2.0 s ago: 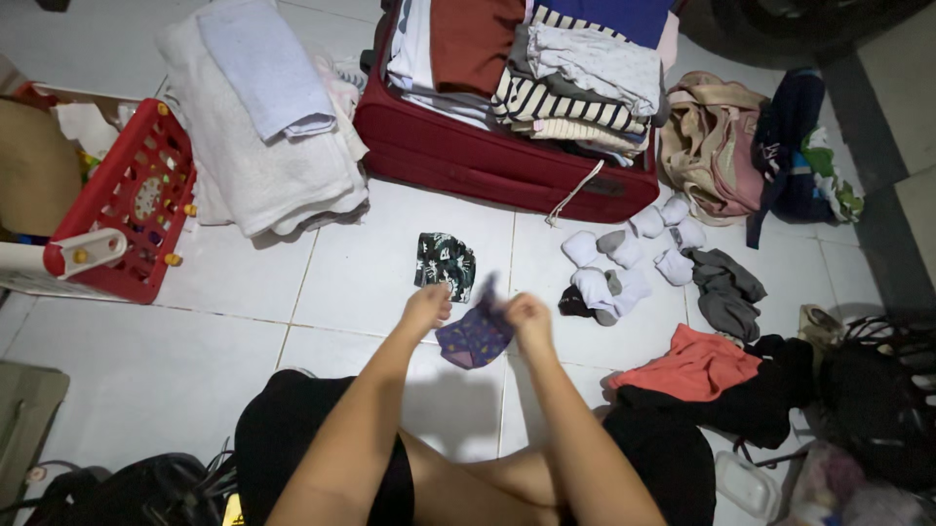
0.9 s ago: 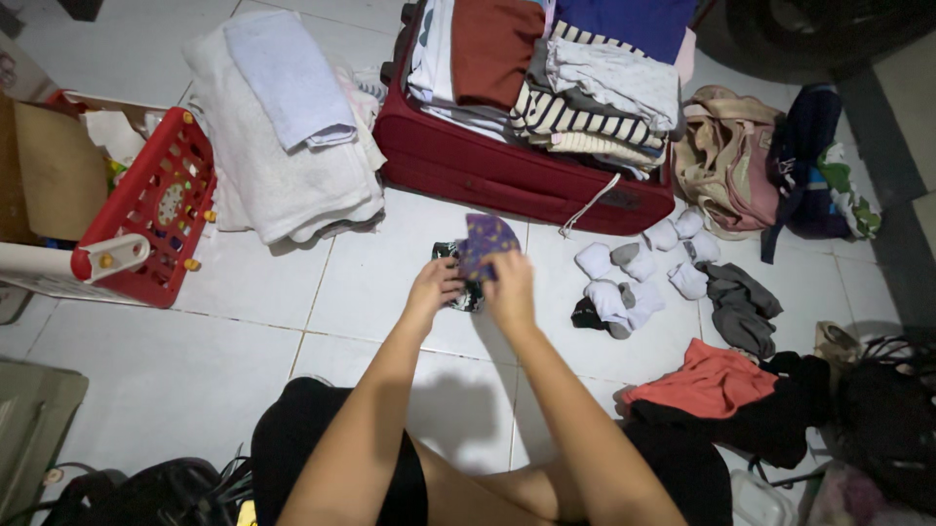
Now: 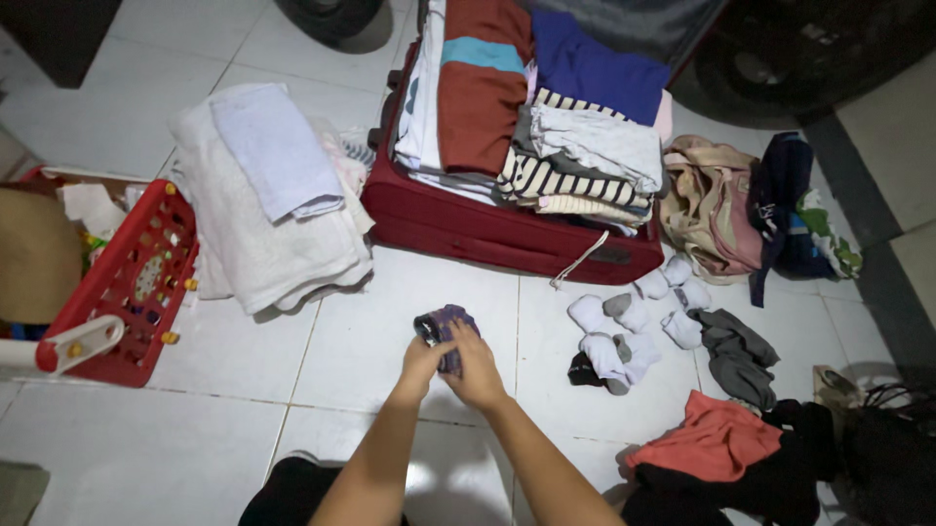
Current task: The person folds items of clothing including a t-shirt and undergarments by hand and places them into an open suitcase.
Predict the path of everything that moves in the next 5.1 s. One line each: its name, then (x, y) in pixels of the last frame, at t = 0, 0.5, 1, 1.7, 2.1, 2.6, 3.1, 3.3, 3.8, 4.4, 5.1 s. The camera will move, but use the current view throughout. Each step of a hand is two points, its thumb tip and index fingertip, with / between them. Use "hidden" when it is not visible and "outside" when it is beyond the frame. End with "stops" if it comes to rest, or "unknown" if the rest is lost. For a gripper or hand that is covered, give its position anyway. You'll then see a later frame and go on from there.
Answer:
purple patterned underwear: (455, 333) (547, 148) (542, 112) (528, 123) stops
black and green printed underwear: (427, 327) (506, 150) (519, 109) hidden hidden hidden hidden hidden hidden (489, 117) (489, 117)
white and green crocodile t-shirt: (828, 237) (828, 237) (828, 237) (828, 237) (828, 237) (828, 237) (814, 295) (809, 306) (741, 346) (564, 357) (440, 377)
blue cartoon backpack: (787, 205) (787, 205) (787, 205) (787, 205) (787, 205) (786, 227) (791, 258) (780, 262) stops
left hand: (452, 340)/(445, 335) (538, 200)/(505, 151) (533, 209)/(511, 163) (697, 376)/(714, 329) (692, 406)/(696, 335) (695, 403)/(694, 332) (686, 405)/(691, 337) (675, 396)/(678, 340) (713, 326)/(695, 280) (598, 341)/(608, 323) (350, 238)/(361, 237)
right hand: (444, 374)/(452, 323) (538, 183)/(556, 143) (528, 161)/(566, 97) (771, 296)/(822, 275) (776, 298)/(812, 275) (758, 284)/(786, 276) (756, 316)/(772, 309) (780, 329)/(791, 324) (803, 315)/(818, 298) (545, 398)/(544, 296) (573, 345)/(564, 337)

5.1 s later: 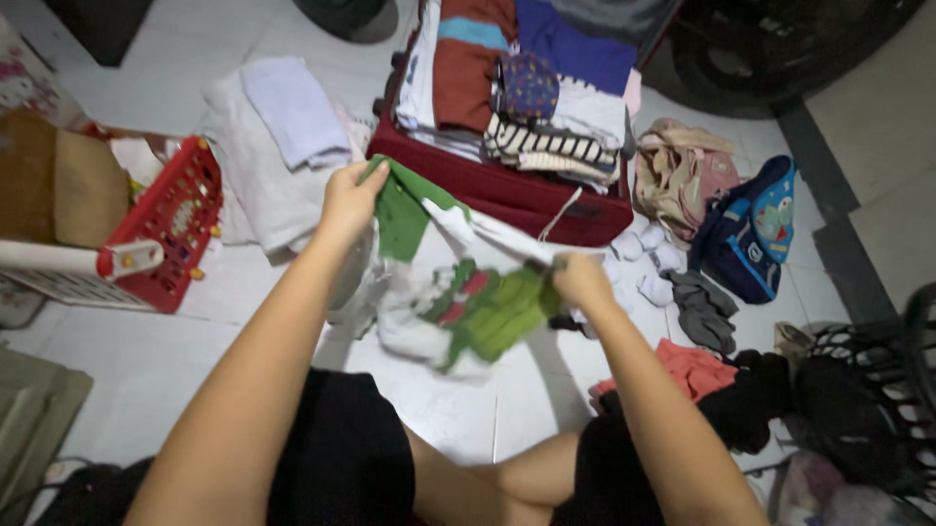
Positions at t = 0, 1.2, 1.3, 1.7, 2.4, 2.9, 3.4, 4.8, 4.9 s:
white and green crocodile t-shirt: (453, 285) (463, 287) (464, 283) (472, 208) (455, 305) (465, 297) (468, 297) (458, 321) (457, 323)
left hand: (387, 168)/(394, 171) (384, 289)/(367, 273) (378, 263)/(367, 249) (379, 168)/(381, 169) (360, 323)/(353, 318) (398, 262)/(389, 245) (405, 254)/(392, 253) (377, 307)/(374, 298) (399, 306)/(398, 292)
right hand: (561, 274)/(554, 270) (536, 315)/(546, 319) (545, 298)/(563, 288) (588, 247)/(589, 231) (543, 357)/(539, 345) (540, 291)/(540, 275) (522, 276)/(524, 262) (545, 323)/(547, 319) (530, 328)/(548, 323)

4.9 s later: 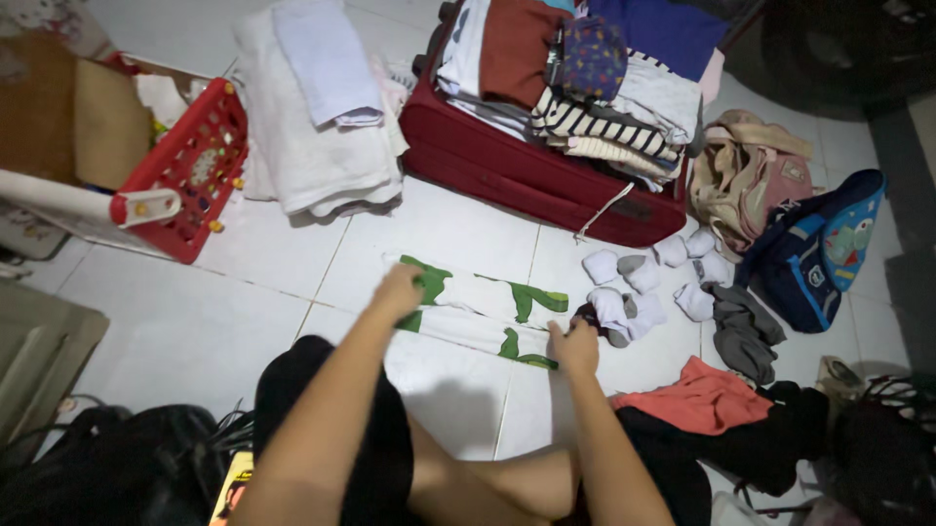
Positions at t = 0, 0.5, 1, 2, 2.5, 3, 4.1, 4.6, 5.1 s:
white and green crocodile t-shirt: (480, 314) (455, 305) (438, 297) (518, 273) (630, 172) (658, 97) (658, 112) stops
coral shorts: (696, 399) (696, 399) (696, 399) (696, 399) (696, 399) (696, 399) (698, 435) (774, 411) (759, 339)
black garment: (739, 446) (739, 446) (739, 446) (739, 446) (739, 446) (739, 446) (739, 446) (719, 443) (681, 375)
left hand: (421, 286)/(421, 270) (424, 269)/(430, 279) (394, 278)/(391, 267) (505, 262)/(512, 251) (582, 152)/(582, 123) (637, 129)/(648, 77) (641, 402)/(668, 378) (640, 388)/(657, 360) (686, 328)/(686, 313)
right hand: (555, 327)/(574, 324) (481, 291)/(492, 282) (465, 320)/(489, 303) (540, 307)/(508, 301) (658, 218)/(682, 186) (658, 139)/(700, 97) (729, 445)/(749, 442) (804, 389)/(826, 374) (793, 356)/(837, 332)

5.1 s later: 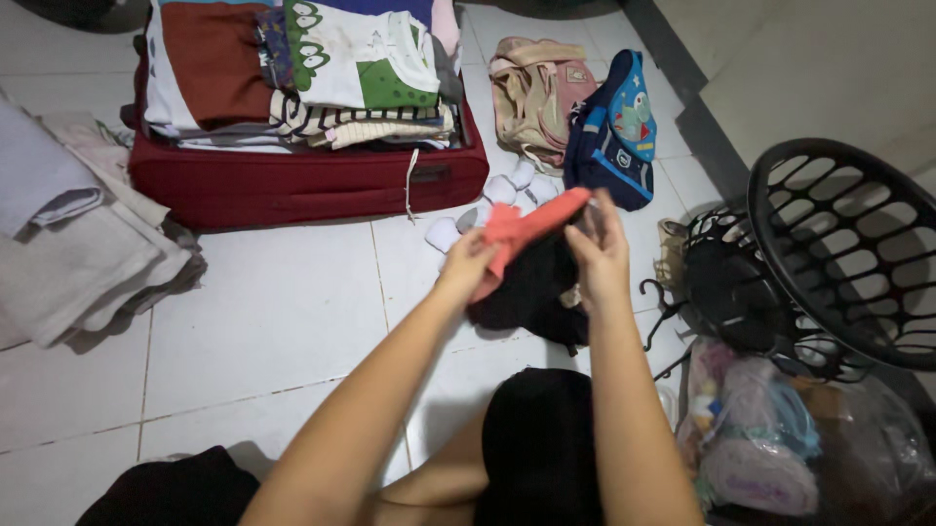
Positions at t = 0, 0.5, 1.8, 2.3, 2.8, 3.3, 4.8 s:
coral shorts: (519, 234) (378, 278) (251, 359) (269, 348) (276, 363) (266, 366) (247, 377)
black garment: (526, 285) (490, 288) stops
left hand: (499, 244)/(497, 229) (356, 238)/(351, 210) (340, 338)/(332, 312) (311, 311)/(309, 302) (288, 318)/(294, 287) (267, 309)/(274, 297) (283, 313)/(305, 298)
right hand: (571, 230)/(598, 189) (409, 302)/(415, 285) (332, 317)/(339, 299) (369, 297)/(370, 290) (365, 315)/(368, 311) (363, 321)/(363, 312) (373, 305)/(363, 289)

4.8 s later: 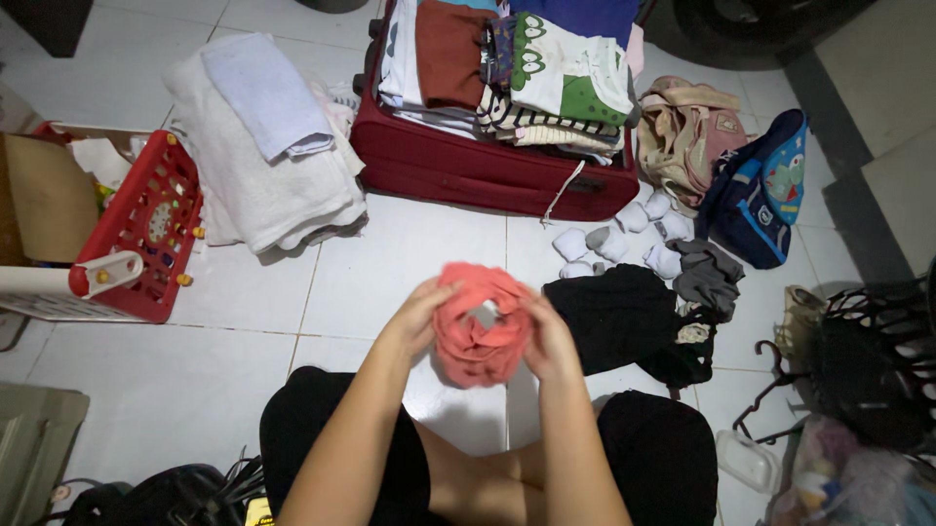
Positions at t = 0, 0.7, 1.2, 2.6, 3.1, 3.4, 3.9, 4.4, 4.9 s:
coral shorts: (480, 324) (487, 303) (446, 320) (460, 297) (456, 295) (464, 310) (487, 310) (473, 299) (474, 336)
left hand: (458, 285)/(472, 278) (440, 296)/(437, 283) (466, 294)/(474, 300) (466, 290)/(447, 245) (433, 270)/(407, 240) (485, 293)/(474, 260) (486, 299)/(477, 260) (455, 272)/(457, 267) (433, 289)/(422, 286)
right hand: (525, 301)/(516, 285) (566, 277)/(562, 276) (509, 319)/(526, 287) (480, 316)/(476, 304) (499, 320)/(499, 315) (482, 316)/(472, 303) (494, 306)/(491, 285) (524, 306)/(532, 278) (547, 281)/(544, 290)

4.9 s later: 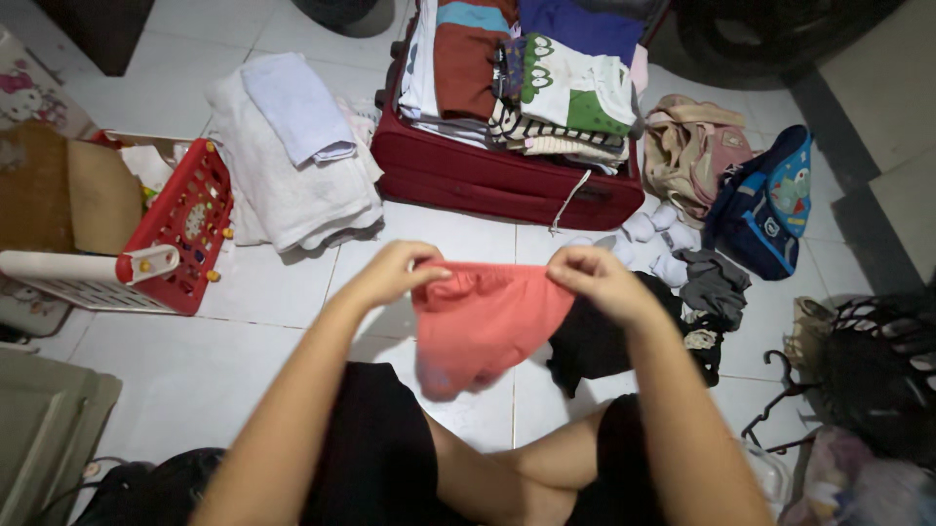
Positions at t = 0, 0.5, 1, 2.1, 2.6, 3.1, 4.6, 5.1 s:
coral shorts: (483, 321) (504, 263) (503, 295) (465, 287) (469, 300) (589, 74) (571, 93) (571, 93)
black garment: (603, 336) (603, 336) (603, 336) (603, 336) (603, 336) (603, 336) (620, 318) (613, 338)
left hand: (447, 277)/(437, 276) (426, 250)/(428, 248) (436, 231)/(437, 214) (419, 257)/(411, 233) (440, 288)/(433, 274) (537, 101)/(533, 51) (575, 290)/(600, 267) (574, 290)/(572, 287)
right hand: (550, 271)/(548, 280) (587, 277)/(581, 273) (573, 245)/(574, 231) (502, 284)/(511, 280) (493, 308)/(502, 296) (634, 92)/(677, 48) (638, 311)/(663, 278) (646, 354)/(674, 341)

